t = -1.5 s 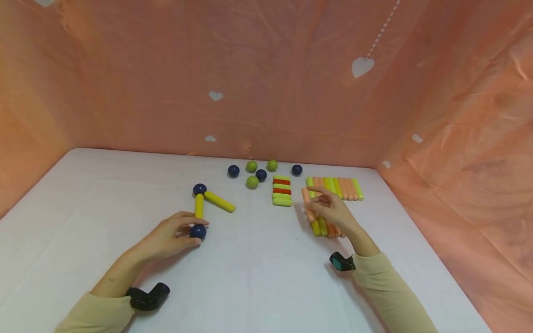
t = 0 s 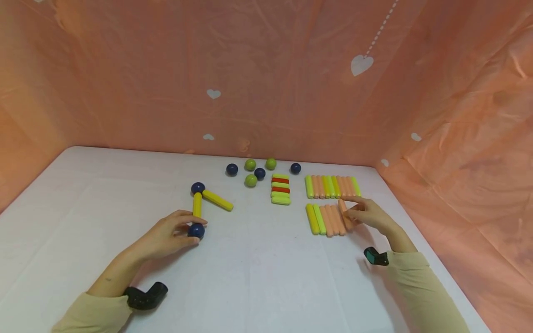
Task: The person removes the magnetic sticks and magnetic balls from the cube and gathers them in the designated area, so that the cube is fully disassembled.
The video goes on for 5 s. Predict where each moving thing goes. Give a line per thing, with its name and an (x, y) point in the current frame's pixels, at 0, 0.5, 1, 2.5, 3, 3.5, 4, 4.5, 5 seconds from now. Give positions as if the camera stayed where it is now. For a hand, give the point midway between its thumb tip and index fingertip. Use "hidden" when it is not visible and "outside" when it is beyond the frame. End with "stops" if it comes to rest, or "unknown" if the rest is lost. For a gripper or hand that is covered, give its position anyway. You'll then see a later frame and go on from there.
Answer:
yellow magnetic stick: (197, 205) (197, 205) (205, 218) (224, 225) (222, 227) (221, 228) (221, 226) (221, 225) (224, 235)
yellow magnetic stick: (217, 200) (217, 200) (219, 203) (201, 207) (204, 207) (203, 208) (203, 207) stops
dark blue magnetic ball: (196, 231) (196, 231) (215, 239) (250, 219) (250, 199) (246, 193) stops
dark blue magnetic ball: (197, 189) (197, 189) (195, 198) (196, 230) stops
right hand: (339, 206) (339, 208) (305, 203) (235, 222) (241, 200) (239, 193) (245, 193) (223, 222) (219, 235)

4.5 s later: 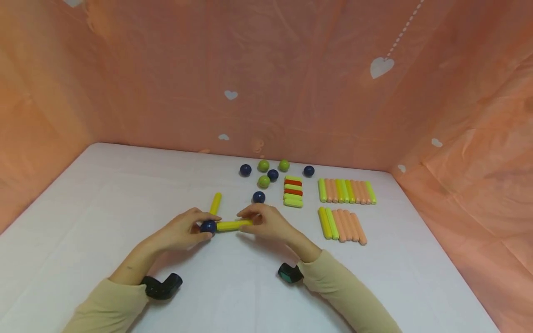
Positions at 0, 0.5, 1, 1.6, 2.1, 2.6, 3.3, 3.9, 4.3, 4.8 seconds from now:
yellow magnetic stick: (234, 225) (237, 236) (274, 222) (323, 212) (357, 213) (365, 224) stops
yellow magnetic stick: (215, 205) (213, 205) (209, 204) (212, 206) (210, 214) (206, 223) (222, 228) (225, 230) stops
dark blue magnetic ball: (208, 228) (209, 227) (211, 226) (215, 227) (222, 229) (227, 233) (248, 228) (251, 229) (252, 229) (263, 224)
left hand: (213, 229) (213, 230) (215, 229) (202, 211) (209, 214) (205, 225) (213, 230) stops
right hand: (236, 222) (232, 234) (271, 226) (320, 216) (353, 212) (363, 223) (307, 205) (250, 222) (240, 232) (251, 225)

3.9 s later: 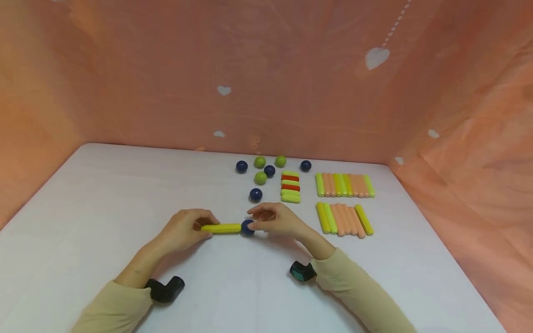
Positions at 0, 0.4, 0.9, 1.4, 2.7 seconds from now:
dark blue magnetic ball: (247, 228) (249, 227) (260, 222) (245, 181) (235, 184)
right hand: (247, 220) (237, 230) (247, 223) (237, 180) (231, 200)

